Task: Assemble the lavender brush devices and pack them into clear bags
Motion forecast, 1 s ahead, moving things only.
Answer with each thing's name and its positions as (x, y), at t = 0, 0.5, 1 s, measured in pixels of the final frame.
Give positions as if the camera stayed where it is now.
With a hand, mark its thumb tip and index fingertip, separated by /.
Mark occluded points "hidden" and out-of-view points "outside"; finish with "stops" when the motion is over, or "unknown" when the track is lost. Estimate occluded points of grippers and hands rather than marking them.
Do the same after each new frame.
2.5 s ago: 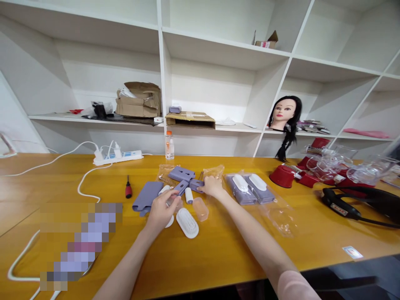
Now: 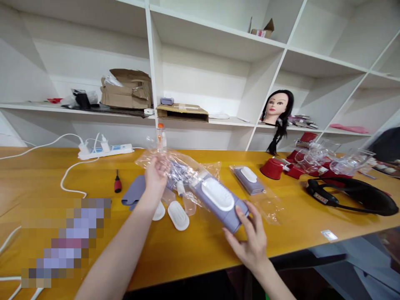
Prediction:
lavender brush device with white oval top: (219, 201) (270, 188) (252, 194)
clear plastic bag: (178, 172) (221, 190) (233, 205)
left hand: (156, 158)/(157, 158) (205, 157)/(204, 161) (214, 157)/(212, 154)
right hand: (230, 224)/(239, 207) (273, 213)/(292, 202) (255, 218)/(269, 209)

